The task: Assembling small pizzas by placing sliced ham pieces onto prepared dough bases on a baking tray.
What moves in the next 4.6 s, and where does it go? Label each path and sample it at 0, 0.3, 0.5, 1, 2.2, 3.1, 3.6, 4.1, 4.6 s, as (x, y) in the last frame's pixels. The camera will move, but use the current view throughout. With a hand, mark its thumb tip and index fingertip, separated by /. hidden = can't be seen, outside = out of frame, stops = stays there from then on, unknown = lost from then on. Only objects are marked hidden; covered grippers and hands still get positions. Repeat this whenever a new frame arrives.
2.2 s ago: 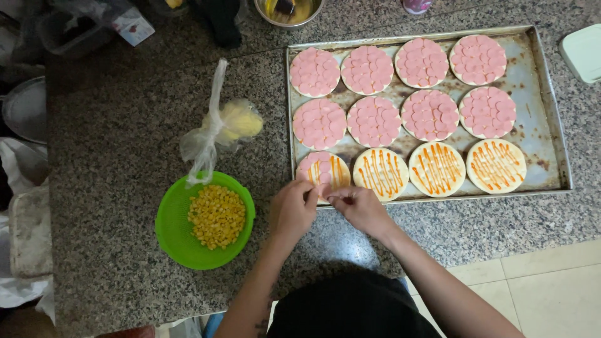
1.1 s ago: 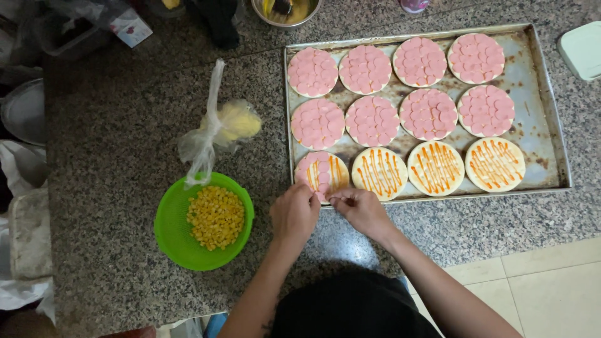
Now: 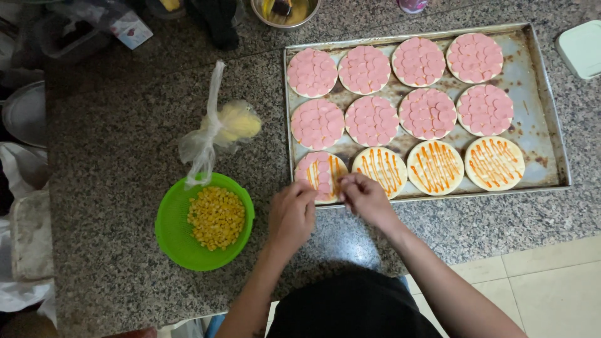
handful of pink ham slices: (346, 191) (350, 188) (345, 183) (334, 178) (342, 175) (351, 181) (350, 177) (342, 183) (344, 173)
left hand: (312, 201)/(318, 198) (314, 203)/(318, 200) (320, 191)/(324, 188) (327, 180)/(321, 179) (309, 166)/(304, 167) (309, 168)/(306, 173) (313, 174)/(306, 176) (338, 177)/(336, 172) (303, 175)/(302, 175)
right hand: (344, 185)/(337, 185) (354, 167)/(342, 167) (351, 166)/(340, 160) (334, 166)/(330, 153) (346, 171)/(341, 165) (354, 166)/(344, 165) (356, 162)/(343, 161) (347, 163)/(336, 160) (346, 163)/(340, 159)

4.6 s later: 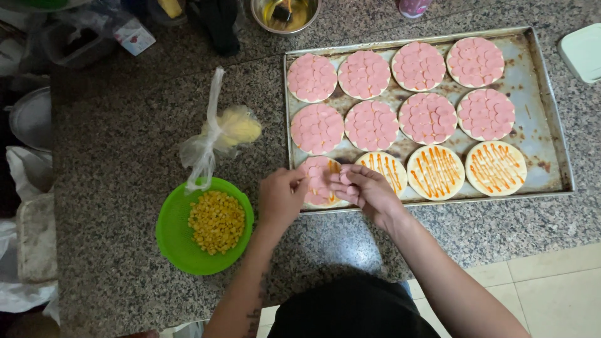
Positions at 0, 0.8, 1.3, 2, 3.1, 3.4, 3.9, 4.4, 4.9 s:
left hand: (305, 183)/(304, 183) (319, 188)/(321, 186) (335, 189)/(336, 188) (297, 175)/(294, 177) (330, 183)/(329, 181) (296, 177)/(295, 178) (305, 184)/(298, 192) (302, 183)/(296, 194) (335, 180)/(338, 174)
right hand: (348, 171)/(341, 167) (350, 171)/(344, 168) (351, 168)/(340, 166) (345, 175)/(342, 170) (341, 176)/(334, 173) (345, 175)/(335, 172) (342, 182)/(335, 173) (340, 182)/(336, 178) (339, 183)/(334, 180)

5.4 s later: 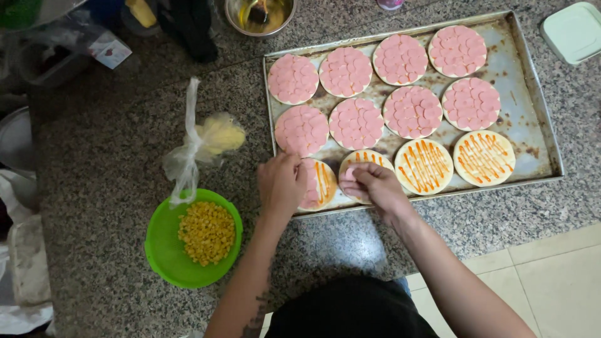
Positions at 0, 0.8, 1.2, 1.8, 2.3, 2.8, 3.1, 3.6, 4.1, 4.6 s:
left hand: (305, 166)/(300, 170) (311, 155)/(306, 157) (320, 171)/(321, 166) (338, 179)/(333, 176) (322, 169)/(321, 169) (325, 171)/(318, 173) (325, 167)/(317, 168) (344, 178)/(338, 177) (337, 177)/(332, 178) (332, 175)/(323, 176)
right hand: (354, 171)/(348, 168) (358, 169)/(354, 166) (355, 174)/(349, 166) (346, 180)/(341, 175) (362, 170)/(356, 165) (359, 172)/(356, 164) (359, 169)/(354, 166) (351, 174)/(344, 174) (361, 168)/(355, 165) (363, 169)/(359, 168)

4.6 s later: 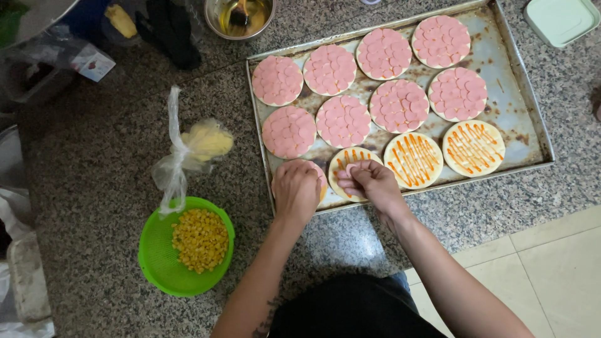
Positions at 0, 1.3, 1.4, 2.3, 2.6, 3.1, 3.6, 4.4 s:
left hand: (323, 177)/(314, 179) (321, 187)/(315, 188) (321, 188)/(313, 190) (320, 196)/(323, 192) (319, 181)/(323, 175) (430, 148)/(432, 142) (516, 116)/(514, 105) (532, 110)/(526, 103)
right hand: (352, 170)/(348, 169) (351, 170)/(345, 169) (352, 170)/(345, 169) (355, 168)/(349, 168) (381, 159)/(374, 159) outside/(593, 137) outside outside

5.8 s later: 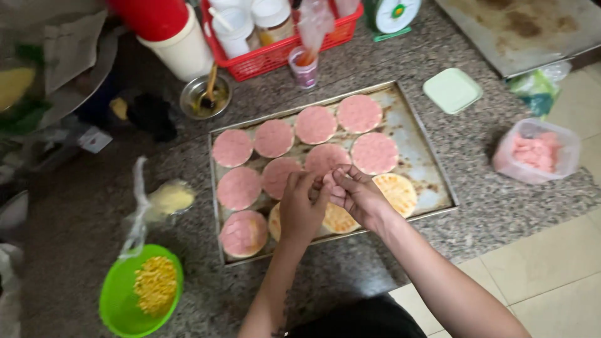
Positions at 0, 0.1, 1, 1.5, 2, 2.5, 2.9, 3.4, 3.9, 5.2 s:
handful of pink ham slices: (333, 183) (316, 190) (265, 229) (269, 232) (266, 236) (258, 238) (253, 236) (268, 230) (257, 230) (269, 233)
left hand: (331, 189)/(322, 175) (312, 194)/(306, 182) (250, 231)/(247, 231) (233, 246)/(235, 245) (243, 250)/(237, 252) (242, 242)/(241, 234) (228, 231)/(227, 231) (239, 226)/(238, 228) (238, 227)/(237, 224) (241, 234)/(237, 238)
right hand: (337, 173)/(336, 170) (319, 178)/(318, 176) (267, 217)/(266, 221) (267, 222)/(271, 224) (265, 227)/(262, 225) (256, 225)/(254, 225) (251, 229)/(248, 224) (268, 219)/(269, 222) (256, 228)/(254, 222) (260, 234)/(262, 223)

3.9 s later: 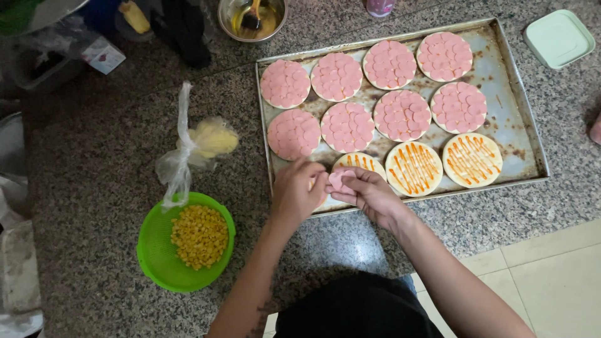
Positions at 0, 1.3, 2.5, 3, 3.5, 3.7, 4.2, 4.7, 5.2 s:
handful of pink ham slices: (341, 180) (351, 184) (347, 188) (347, 185) (357, 183) (364, 180) (426, 186) (421, 177) (396, 159)
left hand: (326, 175)/(322, 172) (312, 183)/(306, 186) (312, 192)/(311, 194) (315, 189)/(306, 190) (279, 175)/(277, 182) (279, 181)/(284, 193) (436, 185)/(433, 174) (429, 180)/(423, 180) (340, 159)/(336, 166)
right hand: (343, 178)/(335, 171) (343, 184)/(341, 173) (345, 173)/(341, 178) (346, 180)/(340, 174) (359, 175)/(349, 170) (366, 179)/(355, 166) (427, 180)/(414, 173) (420, 163)/(410, 162) (399, 152)/(394, 150)

